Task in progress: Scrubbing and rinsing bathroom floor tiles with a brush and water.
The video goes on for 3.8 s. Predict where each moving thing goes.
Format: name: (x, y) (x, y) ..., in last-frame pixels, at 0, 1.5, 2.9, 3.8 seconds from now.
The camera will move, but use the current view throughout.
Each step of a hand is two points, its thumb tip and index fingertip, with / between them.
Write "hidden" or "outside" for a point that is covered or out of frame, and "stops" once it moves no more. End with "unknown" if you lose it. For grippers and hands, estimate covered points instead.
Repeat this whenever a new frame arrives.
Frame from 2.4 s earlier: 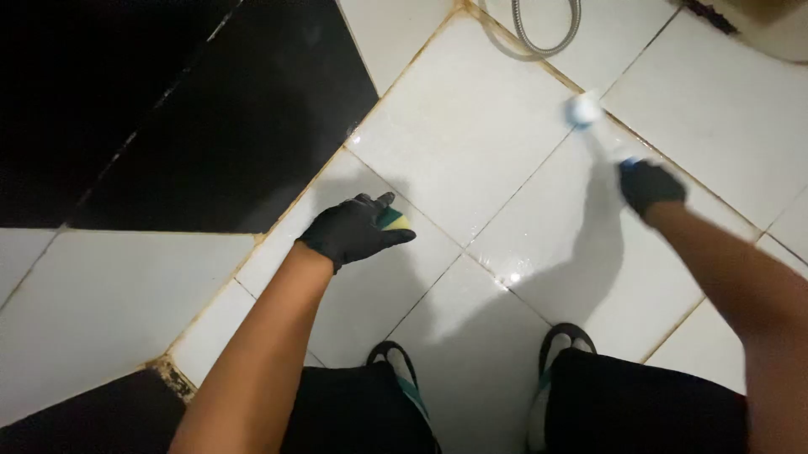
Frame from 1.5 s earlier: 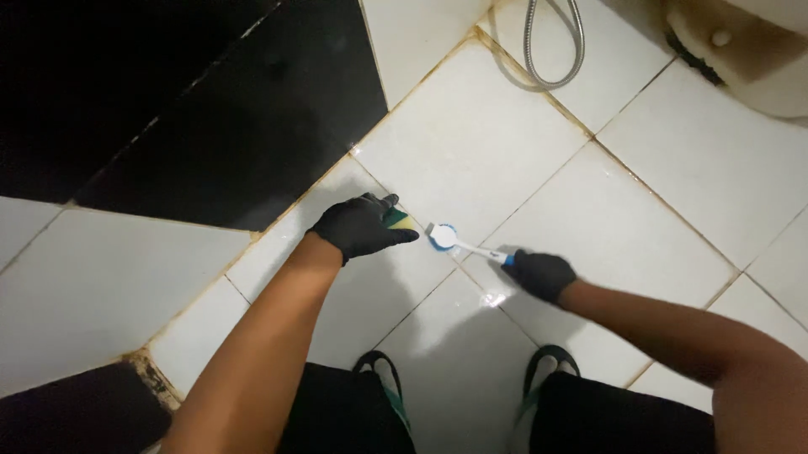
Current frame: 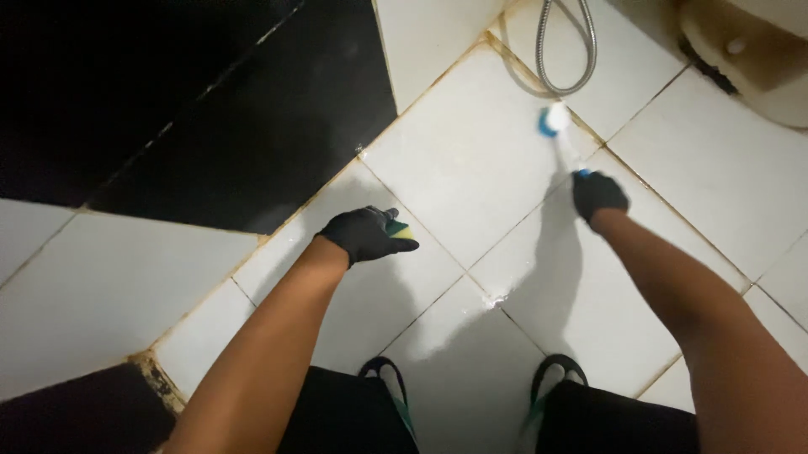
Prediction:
white and blue scrub brush: (566, 144) (404, 210) (471, 145) (511, 263)
green and yellow sponge: (399, 231) (401, 238) (316, 277) (377, 263)
left hand: (417, 244)/(391, 213) (417, 250)/(395, 224) (333, 284)/(314, 256) (398, 275)/(376, 236)
right hand: (571, 178)/(583, 194) (424, 217)/(440, 228) (499, 168)/(507, 169) (546, 288)/(555, 270)

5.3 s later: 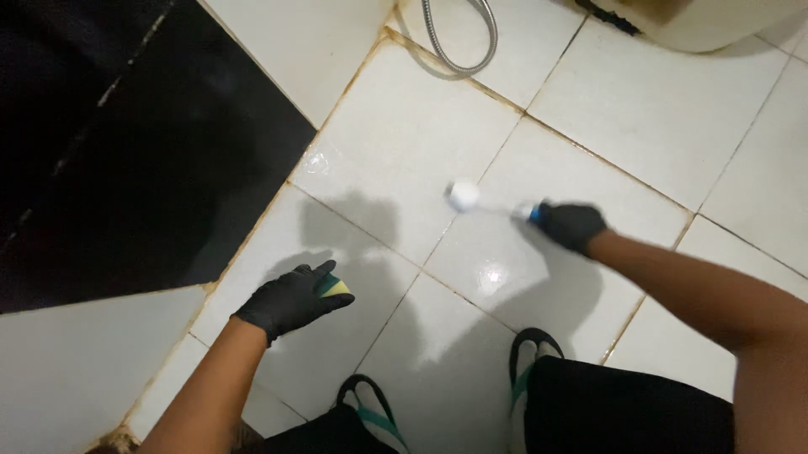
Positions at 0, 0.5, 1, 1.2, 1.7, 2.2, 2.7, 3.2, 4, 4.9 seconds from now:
white and blue scrub brush: (492, 206) (583, 164) (613, 171) (569, 143) (601, 161) (698, 237) (526, 153) (664, 243) (465, 277) (532, 164)
green and yellow sponge: (331, 288) (330, 287) (332, 285) (333, 287) (336, 282) (340, 280) (345, 278) (360, 244) (343, 246) (337, 252)
left hand: (350, 298)/(330, 261) (346, 301)/(328, 265) (348, 299)/(329, 267) (349, 299)/(332, 268) (351, 297)/(336, 264) (355, 294)/(340, 266) (360, 292)/(346, 258) (373, 264)/(362, 210) (362, 261)/(345, 212) (356, 271)/(339, 219)
right hand: (529, 218)/(538, 207) (610, 192)/(628, 214) (643, 200)/(661, 218) (601, 173)/(622, 191) (623, 183)/(644, 200) (723, 273)/(740, 298) (566, 182)/(581, 202) (697, 276)/(706, 290) (495, 284)/(504, 267) (546, 191)/(559, 205)

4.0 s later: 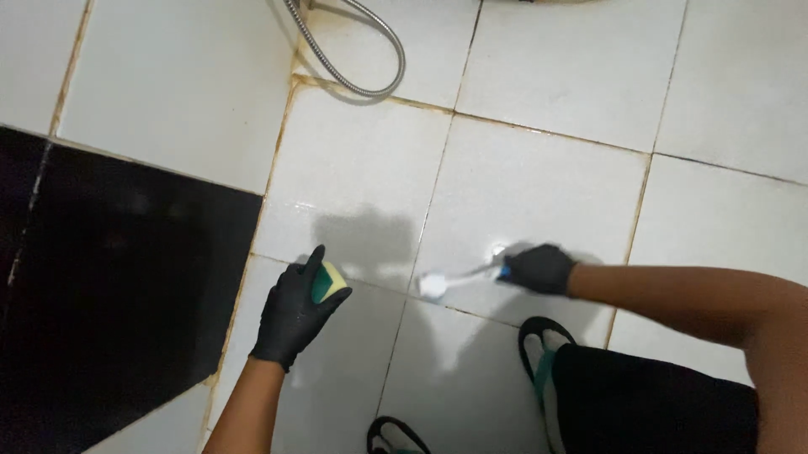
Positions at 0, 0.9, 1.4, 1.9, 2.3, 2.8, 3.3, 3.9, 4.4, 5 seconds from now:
white and blue scrub brush: (463, 277) (500, 149) (460, 226) (457, 270) (549, 214) (479, 291) (515, 265) (510, 236) (518, 191) (594, 220)
green and yellow sponge: (327, 282) (321, 291) (322, 296) (334, 293) (387, 294) (389, 283) (381, 268) (376, 279) (348, 212) (340, 209)
left hand: (348, 292)/(322, 248) (343, 305)/(317, 257) (341, 309)/(313, 262) (355, 307)/(337, 260) (406, 314)/(395, 258) (410, 296)/(385, 248) (400, 283)/(376, 236) (396, 292)/(364, 238) (375, 224)/(329, 169) (352, 216)/(314, 173)
right hand: (493, 278)/(500, 258) (520, 172)/(540, 180) (487, 230)/(514, 237) (482, 288)/(504, 278) (574, 241)/(594, 248) (529, 235)/(543, 224) (545, 264)/(546, 274) (544, 238)/(545, 242) (538, 218)/(559, 220) (625, 251)/(645, 274)

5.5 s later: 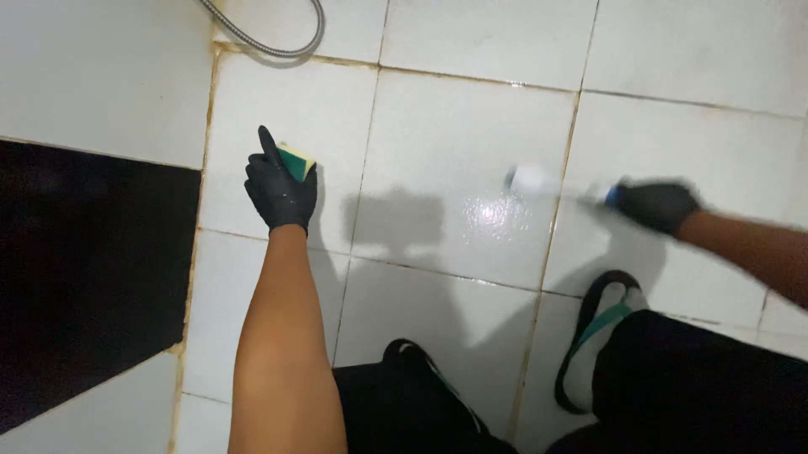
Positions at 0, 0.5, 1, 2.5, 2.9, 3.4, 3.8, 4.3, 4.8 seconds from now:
white and blue scrub brush: (563, 189) (552, 282) (557, 214) (547, 217) (578, 94) (559, 196) (543, 204) (572, 111) (576, 120)
green and yellow sponge: (295, 163) (302, 173) (276, 170) (263, 179) (268, 173) stops
left hand: (309, 170)/(261, 127) (317, 178)/(271, 138) (289, 177)/(248, 133) (279, 186)/(233, 147) (281, 180)/(240, 144) (286, 181)/(246, 147) (288, 182)/(248, 142) (291, 183)/(250, 141) (283, 182)/(243, 144)
right hand: (600, 208)/(629, 211) (602, 275)/(612, 288) (587, 229)/(607, 238) (582, 222)/(592, 205) (611, 119)/(641, 129) (600, 200)/(601, 178) (582, 217)/(594, 200) (607, 134)/(627, 140) (611, 143)/(639, 152)

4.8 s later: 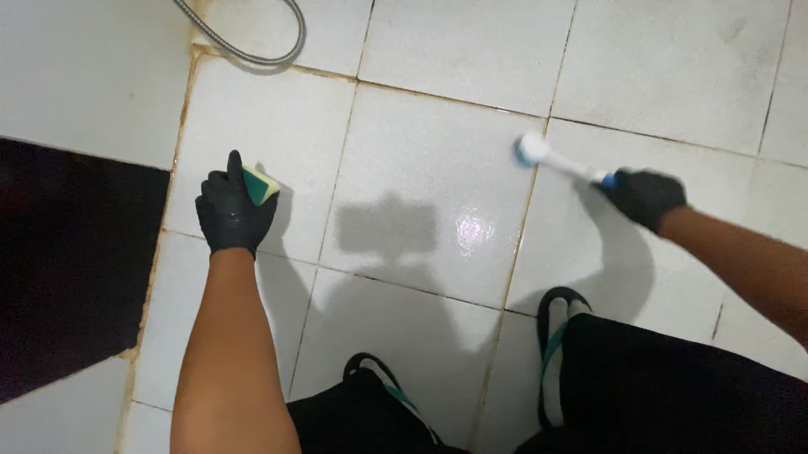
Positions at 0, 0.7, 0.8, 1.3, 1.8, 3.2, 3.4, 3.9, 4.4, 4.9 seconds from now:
white and blue scrub brush: (564, 164) (566, 146) (548, 162) (567, 149) (533, 196) (370, 207) (349, 262) (402, 150) (378, 185) (363, 263)
green and yellow sponge: (259, 185) (257, 185) (257, 185) (260, 181) (257, 180) (236, 188) (236, 187) (248, 186) (255, 187) (260, 184)
left hand: (269, 196)/(232, 154) (267, 196)/(228, 155) (267, 198)/(229, 155) (269, 190)/(231, 149) (268, 191)/(229, 150) (253, 198)/(203, 162) (252, 193)/(203, 157) (262, 195)/(220, 159) (268, 195)/(228, 157) (273, 192)/(235, 154)
right hand: (595, 190)/(622, 201) (597, 173)/(623, 183) (576, 186)/(600, 205) (591, 176)/(621, 193) (567, 214)/(593, 213) (406, 218)/(414, 191) (378, 208)/(397, 203) (426, 161)/(452, 165) (411, 185)/(431, 187) (400, 214)/(418, 215)

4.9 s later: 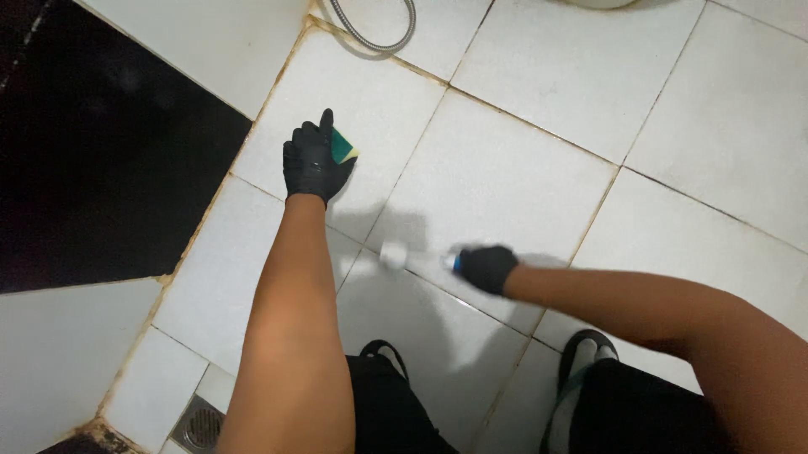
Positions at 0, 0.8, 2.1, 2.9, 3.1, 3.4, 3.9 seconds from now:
white and blue scrub brush: (422, 260) (448, 214) (543, 146) (576, 171) (505, 269) (593, 191) (547, 300)
green and yellow sponge: (342, 148) (346, 143) (353, 138) (355, 134) (360, 135) (363, 132) (365, 130)
left hand: (350, 159)/(329, 110) (356, 157)/(334, 108) (362, 153)/(342, 101) (362, 147)/(344, 96) (365, 150)/(349, 99) (369, 146)/(352, 91) (369, 142)/(353, 91)
right hand: (479, 226)/(489, 231) (473, 231)/(484, 229) (558, 184)/(577, 186) (589, 205)/(607, 218) (533, 284)/(544, 276) (619, 217)/(638, 223) (588, 303)/(586, 302)

